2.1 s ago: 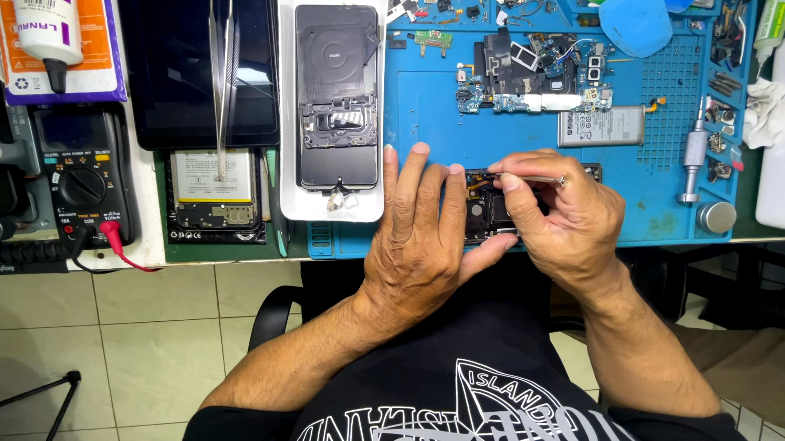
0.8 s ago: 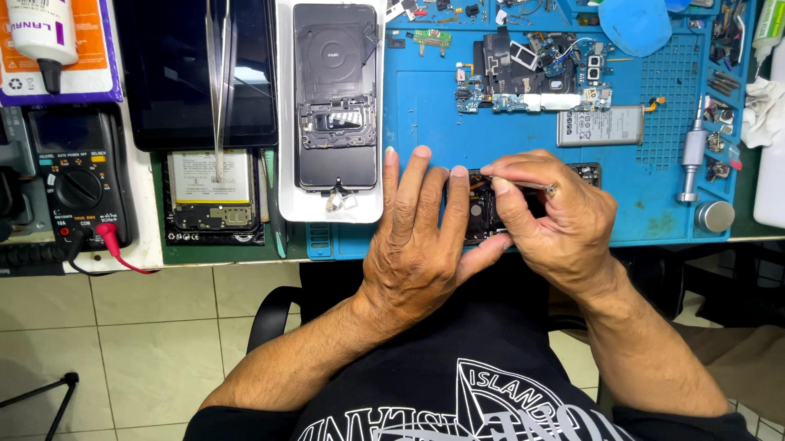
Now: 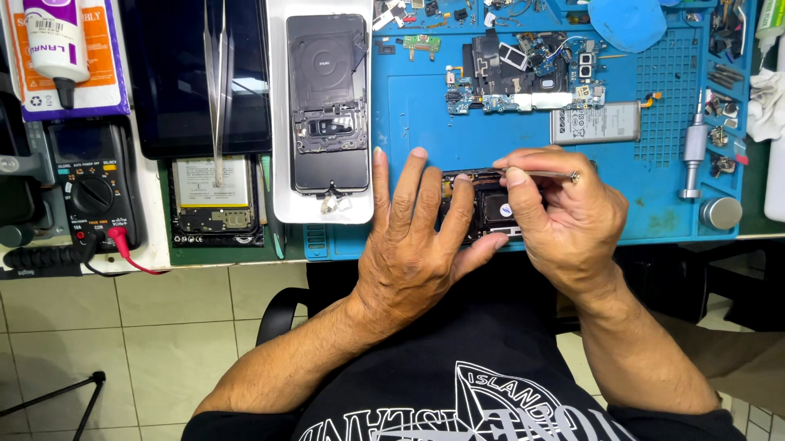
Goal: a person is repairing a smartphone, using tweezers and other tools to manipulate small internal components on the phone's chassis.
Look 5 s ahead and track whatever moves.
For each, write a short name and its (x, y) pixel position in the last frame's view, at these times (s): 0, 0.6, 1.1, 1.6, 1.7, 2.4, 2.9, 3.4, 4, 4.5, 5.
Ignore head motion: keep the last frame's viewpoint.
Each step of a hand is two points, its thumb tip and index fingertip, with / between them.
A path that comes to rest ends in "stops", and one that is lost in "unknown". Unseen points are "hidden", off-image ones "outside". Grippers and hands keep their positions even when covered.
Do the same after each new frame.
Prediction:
thin metal pry tool: (540, 174) (560, 178) (554, 179) (553, 178) (553, 176) (552, 178) (550, 180) (547, 181) (545, 180) (570, 180) (578, 155)
right hand: (514, 170)/(519, 162) (538, 174)/(545, 169) (533, 175)/(539, 170) (531, 175)/(534, 168) (530, 173)/(536, 168) (531, 173)/(533, 169) (529, 174)/(532, 170) (527, 173)/(527, 171) (527, 175)/(527, 170) (540, 173)/(540, 170) (550, 158)/(618, 106)

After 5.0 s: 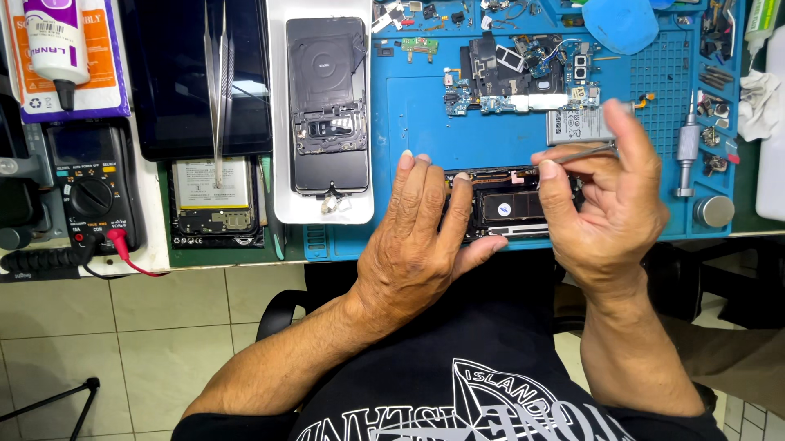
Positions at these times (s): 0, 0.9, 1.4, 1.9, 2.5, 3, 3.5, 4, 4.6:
thin metal pry tool: (574, 156) (555, 168) (553, 166) (549, 168) (554, 171) (549, 175) (587, 158) (568, 137) (557, 140)
left hand: (511, 240)/(463, 178) (509, 238)/(462, 179) (511, 238)/(466, 178) (511, 238)/(465, 176) (515, 247)/(469, 185) (513, 244)/(469, 185) (517, 245)/(472, 187) (518, 220)/(473, 170) (515, 222)/(475, 166)
right hand: (547, 159)/(612, 107) (541, 165)/(575, 134) (538, 166)/(571, 139) (535, 167)/(561, 142) (538, 170)/(572, 145) (538, 171)/(564, 147) (571, 157)/(620, 116) (554, 136)/(593, 93) (543, 140)/(568, 106)

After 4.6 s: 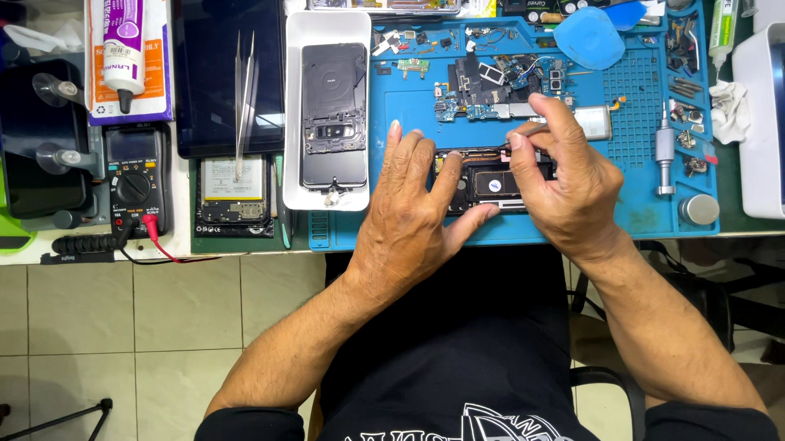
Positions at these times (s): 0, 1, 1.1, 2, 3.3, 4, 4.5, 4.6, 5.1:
thin metal pry tool: (530, 132) (530, 134) (529, 134) (532, 135) (523, 138) (518, 140) (518, 141) (518, 140) (512, 141)
right hand: (519, 134)/(535, 100) (521, 135)/(537, 101) (520, 134)/(537, 100) (519, 138)/(544, 100) (506, 140)/(528, 105) (503, 142)/(522, 109) (502, 142)/(520, 115) (503, 142)/(522, 112) (497, 142)/(514, 110)

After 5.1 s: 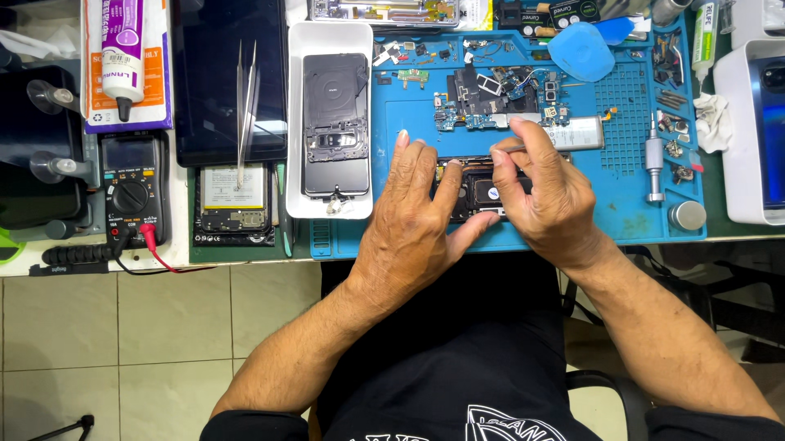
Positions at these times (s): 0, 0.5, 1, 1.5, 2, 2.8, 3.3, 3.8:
thin metal pry tool: (513, 151) (513, 147) (500, 148) (494, 150) stops
right hand: (498, 152)/(515, 121) (497, 149)/(518, 116) (486, 151)/(502, 120) (482, 153)/(497, 121) stops

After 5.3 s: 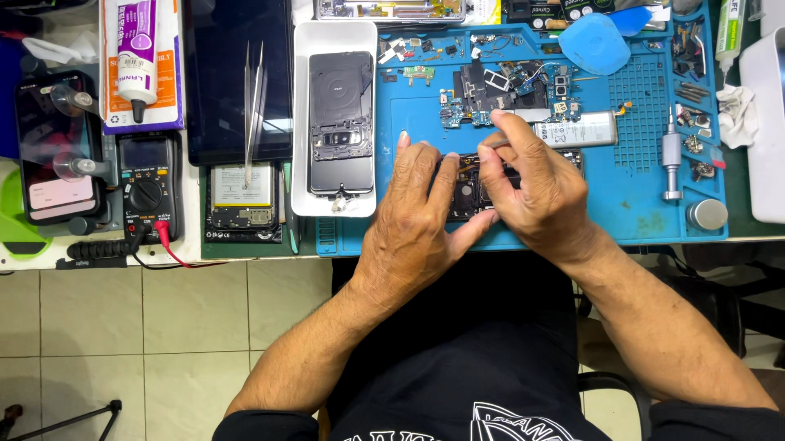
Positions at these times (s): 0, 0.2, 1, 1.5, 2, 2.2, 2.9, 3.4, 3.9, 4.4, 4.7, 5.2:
thin metal pry tool: (497, 146) (514, 140) (540, 142) (537, 145) (518, 147) (513, 145) (505, 147) (500, 146) (544, 144) (537, 144) (534, 145) (526, 144)
right hand: (485, 146)/(499, 116) (500, 141)/(517, 106) (526, 144)/(541, 112) (519, 149)/(542, 114) (505, 148)/(517, 119) (502, 148)/(515, 116) (492, 153)/(506, 118) (490, 151)/(503, 113) (529, 146)/(551, 110) (521, 145)/(539, 112) (521, 147)/(540, 114) (502, 155)/(525, 117)

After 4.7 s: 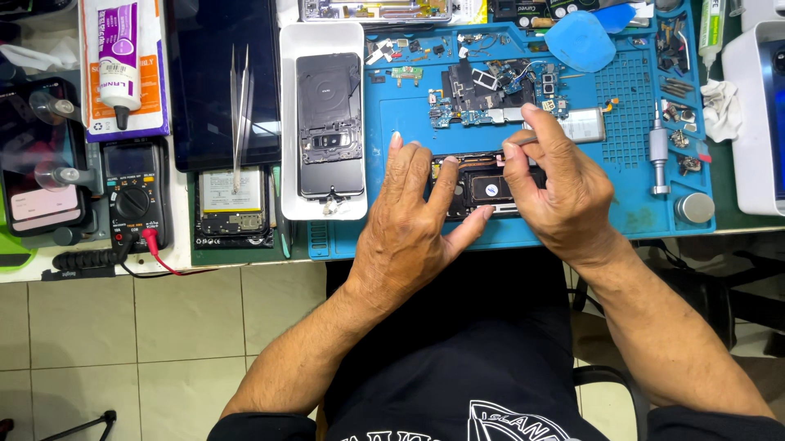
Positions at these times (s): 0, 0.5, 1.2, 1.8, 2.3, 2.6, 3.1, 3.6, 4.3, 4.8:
thin metal pry tool: (524, 142) (516, 141) (504, 137) stops
left hand: (488, 205)/(455, 160) (484, 199)/(436, 152) (484, 200)/(449, 163) (488, 202)/(451, 152) (485, 203)/(451, 166) (484, 203)/(452, 166) (484, 203)/(450, 167) (485, 201)/(451, 156) stops
right hand: (511, 144)/(529, 111) (492, 153)/(514, 115) (479, 142)/(494, 128) (485, 142)/(501, 127) (484, 140)/(501, 119) stops

